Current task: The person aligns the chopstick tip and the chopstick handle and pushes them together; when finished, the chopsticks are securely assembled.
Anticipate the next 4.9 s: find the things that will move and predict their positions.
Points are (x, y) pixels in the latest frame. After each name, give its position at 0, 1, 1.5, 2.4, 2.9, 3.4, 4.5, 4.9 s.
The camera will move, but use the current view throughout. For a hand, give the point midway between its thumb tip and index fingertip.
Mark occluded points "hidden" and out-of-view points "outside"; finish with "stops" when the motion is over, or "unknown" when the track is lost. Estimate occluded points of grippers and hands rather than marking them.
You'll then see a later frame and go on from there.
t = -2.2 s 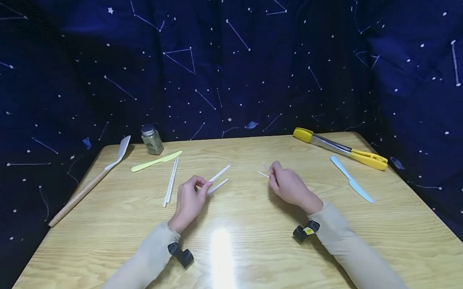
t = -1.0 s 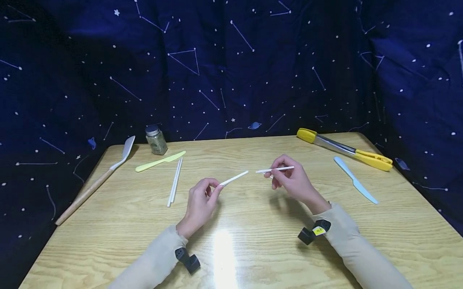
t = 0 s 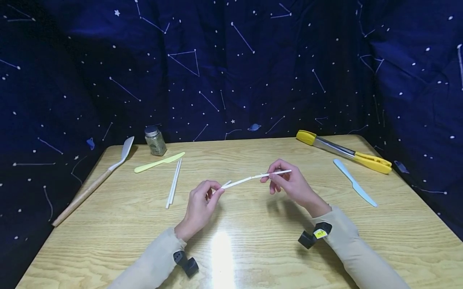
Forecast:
white chopstick handle: (236, 183) (236, 185) (237, 186) (236, 189) (242, 190) (246, 200) (222, 208) (205, 196)
white chopstick tip: (273, 173) (273, 174) (272, 176) (270, 178) (272, 175) (266, 178) (229, 171) (201, 162)
left hand: (228, 189) (228, 190) (228, 190) (228, 194) (234, 199) (242, 211) (232, 198) (213, 187)
right hand: (273, 175) (274, 175) (272, 177) (271, 181) (271, 178) (265, 183) (267, 181) (271, 179)

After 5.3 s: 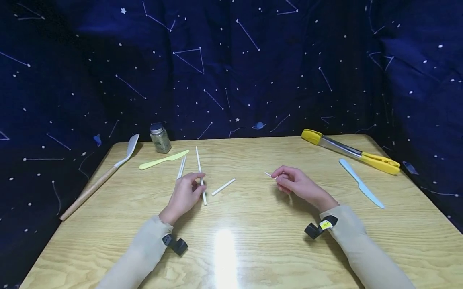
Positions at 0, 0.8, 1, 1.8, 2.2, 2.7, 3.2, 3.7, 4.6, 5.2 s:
white chopstick tip: (198, 160) (214, 168) (214, 168) (211, 168) (207, 168) stops
white chopstick handle: (224, 187) (224, 187) (224, 187) (224, 187) (224, 187) (224, 187) (223, 186) (228, 189) (241, 189) (247, 191)
white chopstick tip: (270, 175) (270, 175) (270, 175) (270, 175) (270, 175) (270, 175) (276, 178) (276, 179) (282, 176) (282, 177)
left hand: (211, 181) (209, 184) (212, 188) (210, 191) (213, 189) (216, 188) (221, 192) (221, 193) (234, 194) (238, 198)

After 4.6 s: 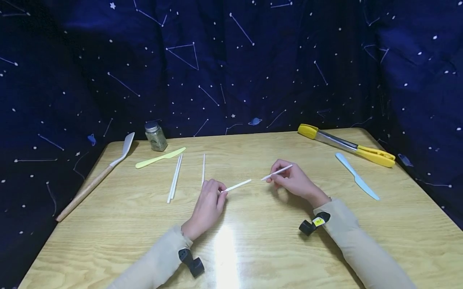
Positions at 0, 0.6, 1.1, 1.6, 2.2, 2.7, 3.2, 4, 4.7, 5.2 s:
white chopstick handle: (237, 185) (242, 188) (245, 188) (246, 187) (246, 188) (247, 190) (247, 192) (251, 199) (240, 218) (228, 202)
white chopstick tip: (277, 172) (276, 174) (277, 174) (277, 174) (277, 174) (275, 170) (274, 169) (266, 170) (249, 178) (221, 165)
left hand: (231, 190) (236, 194) (236, 194) (237, 195) (239, 195) (241, 199) (244, 201) (250, 210) (250, 202) (233, 188)
right hand: (276, 175) (273, 176) (273, 176) (274, 176) (273, 178) (272, 176) (272, 175) (264, 179) (253, 188) (256, 187)

